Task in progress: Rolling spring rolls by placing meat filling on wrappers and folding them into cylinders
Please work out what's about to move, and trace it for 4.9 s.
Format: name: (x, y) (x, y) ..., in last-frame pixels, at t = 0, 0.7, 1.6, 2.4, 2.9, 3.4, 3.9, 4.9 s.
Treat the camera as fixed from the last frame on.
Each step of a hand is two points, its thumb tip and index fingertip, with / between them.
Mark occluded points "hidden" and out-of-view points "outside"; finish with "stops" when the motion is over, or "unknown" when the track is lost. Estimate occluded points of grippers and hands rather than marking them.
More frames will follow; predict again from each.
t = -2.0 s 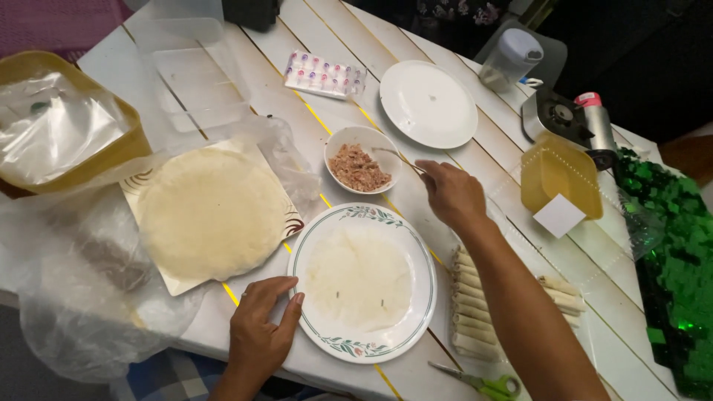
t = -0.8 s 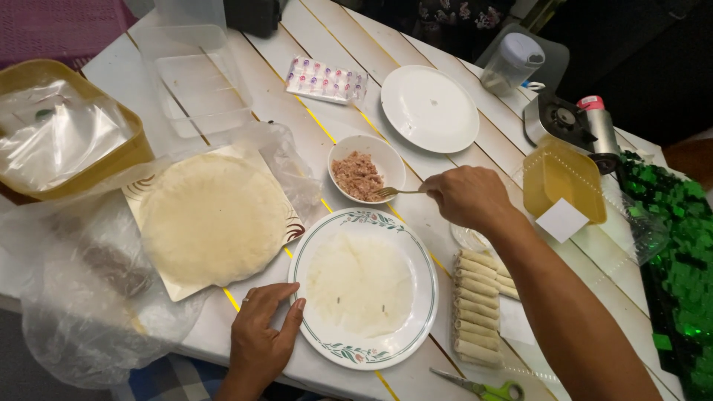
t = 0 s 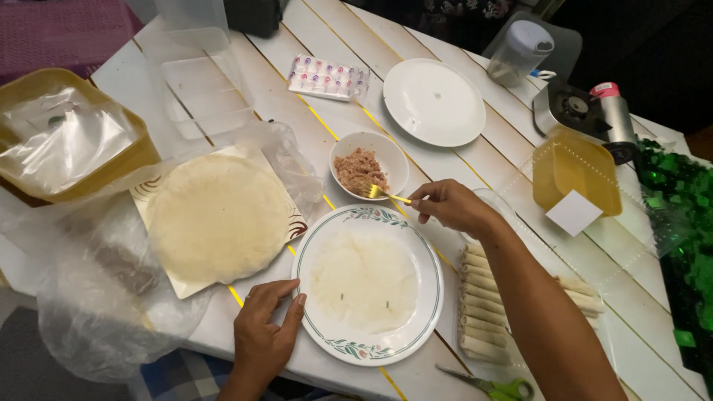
gold fork: (401, 199) (417, 253) (410, 295) (420, 287) (410, 298) (425, 287) (409, 187) (403, 186)
portion of meat filling: (373, 190) (377, 251) (373, 300) (376, 291) (370, 303) stops
left hand: (300, 299)/(297, 285) (313, 286)/(311, 265) (366, 300)/(363, 294) (359, 300)/(358, 293) (369, 305)/(367, 291) (371, 299)/(369, 295) (367, 299)/(367, 287) (361, 303)/(361, 296)
right hand: (414, 204)/(408, 210) (449, 259)/(434, 258) (435, 298)/(425, 294) (452, 296)/(440, 290) (445, 305)/(435, 299) (460, 299)/(448, 291) (424, 203)/(417, 191) (382, 307)/(375, 283)

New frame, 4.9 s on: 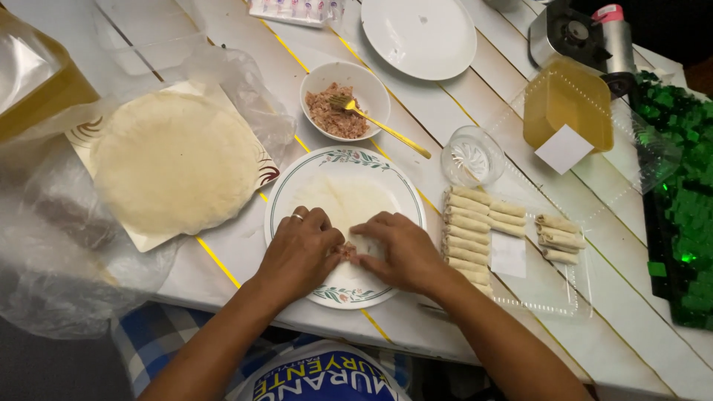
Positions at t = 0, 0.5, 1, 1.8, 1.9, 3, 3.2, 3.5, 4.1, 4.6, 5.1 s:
portion of meat filling: (348, 253) (345, 252) (346, 251) (341, 249) (341, 248) (327, 249) (326, 246) (328, 247) (335, 246) (327, 248) (326, 250)
left hand: (338, 253)/(337, 246) (328, 251)/(331, 247) (329, 248)/(333, 247) (328, 246)/(331, 245) (327, 246)/(332, 244) (316, 257)/(320, 244) (315, 258)/(319, 245) (315, 259)/(319, 244) (326, 246)/(331, 245) (320, 253)/(325, 242) (319, 249)/(323, 245)
right hand: (359, 256)/(352, 232) (352, 257)/(345, 243) (354, 255)/(347, 246) (344, 256)/(347, 245) (344, 257)/(347, 244) (327, 247)/(328, 242) (329, 245)/(328, 241) (338, 255)/(332, 234) (342, 249)/(340, 245) (335, 250)/(332, 245) (331, 251)/(330, 243)

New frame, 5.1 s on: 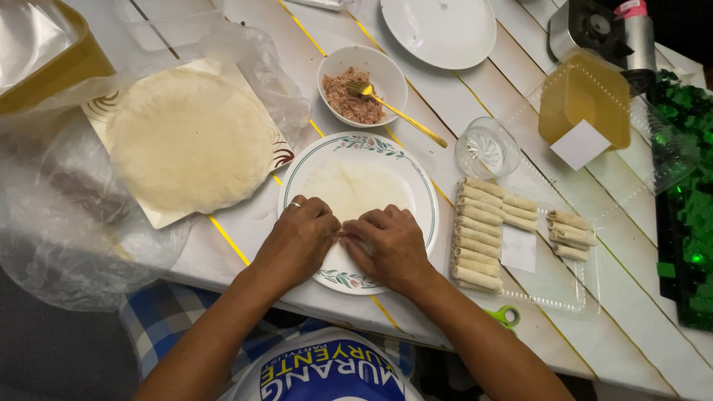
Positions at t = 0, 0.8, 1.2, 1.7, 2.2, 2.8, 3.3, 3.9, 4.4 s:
portion of meat filling: (340, 235) (338, 233) (353, 234) (355, 234) (360, 235) stops
left hand: (333, 234)/(336, 231) (328, 239)/(336, 229) (337, 238)/(342, 231) (346, 236)/(350, 229) (349, 236)/(351, 232) stops
right hand: (345, 236)/(345, 229) (343, 233)/(342, 227) (367, 241)/(361, 226) (366, 239)/(359, 234) (372, 240)/(366, 234) (373, 240)/(371, 234) (376, 240)/(371, 231) (365, 241)/(364, 232) (375, 240)/(371, 228)

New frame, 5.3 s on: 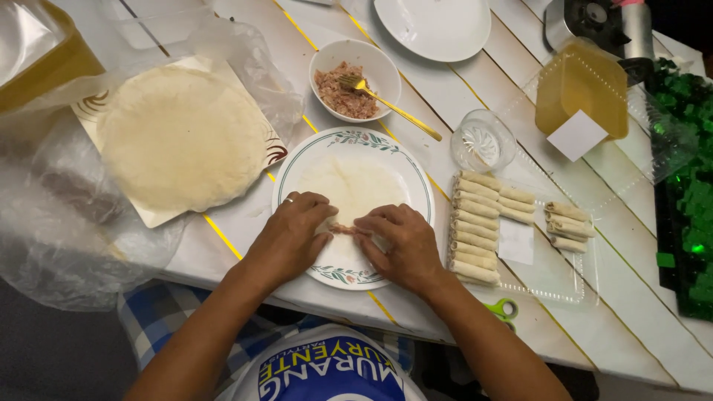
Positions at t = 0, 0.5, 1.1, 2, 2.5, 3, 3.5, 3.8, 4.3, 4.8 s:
left hand: (327, 234)/(336, 216) (329, 229)/(334, 228) (324, 242)/(330, 215) (324, 241)/(331, 226) (331, 234)/(337, 221) (343, 229)/(348, 226) (332, 231)/(338, 228) stops
right hand: (361, 233)/(356, 224) (346, 233)/(342, 228) (343, 233)/(338, 226) (355, 236)/(355, 221) (375, 238)/(371, 224) (366, 233)/(364, 228) (358, 230)/(356, 225) (357, 231)/(354, 226) (365, 238)/(365, 225) (370, 233)/(367, 225)

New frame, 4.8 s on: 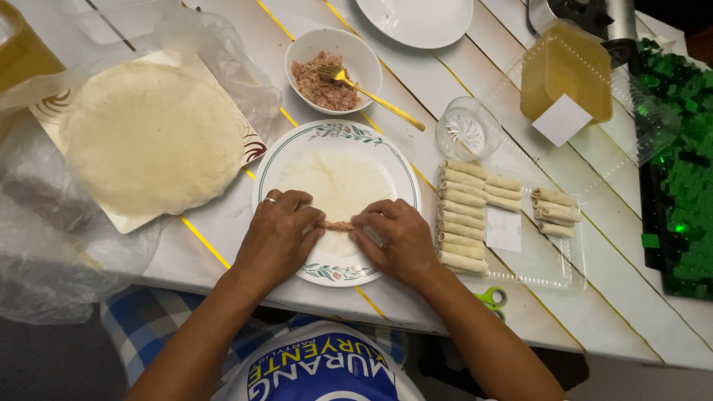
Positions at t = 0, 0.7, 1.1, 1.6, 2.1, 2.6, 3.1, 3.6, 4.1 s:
right hand: (354, 228)/(351, 220) (372, 186)/(370, 170) (355, 103)/(350, 90) (329, 79)/(307, 75) (328, 74)/(324, 80) (322, 67)/(326, 71) (357, 184)/(349, 177) (365, 227)/(359, 222) (359, 232)/(356, 222)

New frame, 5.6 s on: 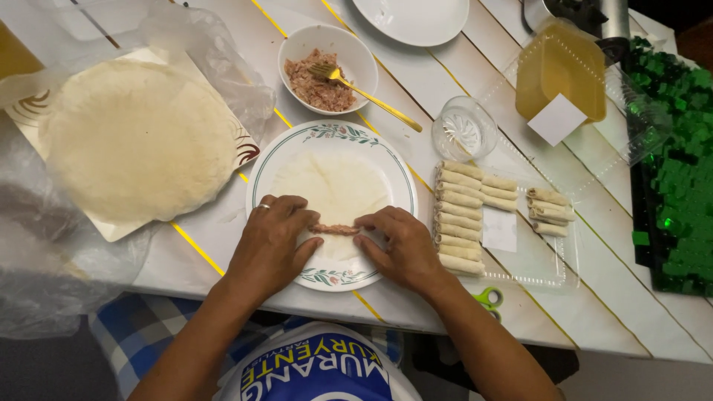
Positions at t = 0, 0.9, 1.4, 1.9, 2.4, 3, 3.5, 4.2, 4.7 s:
right hand: (361, 234)/(355, 222) (345, 232)/(338, 225) (334, 230)/(329, 227) (365, 237)/(362, 219) (359, 236)/(356, 227) (363, 234)/(360, 227) (365, 236)/(363, 223) (362, 235)/(360, 224) (355, 234)/(352, 227)

